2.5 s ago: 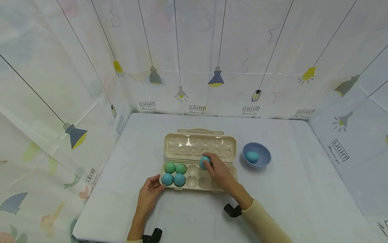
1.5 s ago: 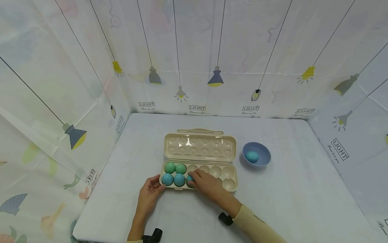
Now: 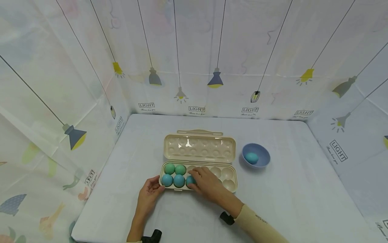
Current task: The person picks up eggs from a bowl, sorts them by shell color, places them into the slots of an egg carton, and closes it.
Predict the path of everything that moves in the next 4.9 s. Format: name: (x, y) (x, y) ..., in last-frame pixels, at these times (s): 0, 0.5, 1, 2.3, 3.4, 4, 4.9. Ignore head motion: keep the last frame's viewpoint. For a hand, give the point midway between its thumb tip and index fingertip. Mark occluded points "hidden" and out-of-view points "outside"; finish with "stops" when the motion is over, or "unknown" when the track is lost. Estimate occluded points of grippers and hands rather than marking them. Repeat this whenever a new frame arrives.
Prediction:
blue egg: (252, 158) (252, 158) hidden (249, 156) (253, 152) (238, 154) (211, 172)
right hand: (194, 177) (208, 159) (235, 139) (251, 155) (254, 150) (238, 152) (213, 170)

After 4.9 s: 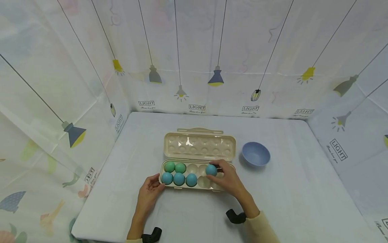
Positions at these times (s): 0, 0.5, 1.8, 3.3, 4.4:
blue egg: (211, 170) (206, 178) (203, 180) stops
right hand: (213, 169) (209, 177) (206, 179) (217, 154) (233, 135)

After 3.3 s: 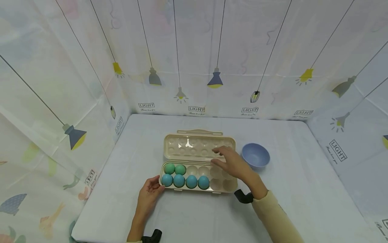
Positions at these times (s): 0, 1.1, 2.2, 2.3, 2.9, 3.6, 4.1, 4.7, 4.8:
beige plastic egg carton: (199, 163) (199, 163) (198, 164) (199, 164) (199, 165) (199, 172) (198, 177) stops
left hand: (168, 180) (168, 180) (171, 132) (173, 133) (174, 136) (172, 151) (173, 171) (175, 180) (175, 180)
right hand: (217, 155) (232, 136) (232, 138) (232, 138) (233, 139) (234, 158) (233, 176) (232, 187) (232, 187)

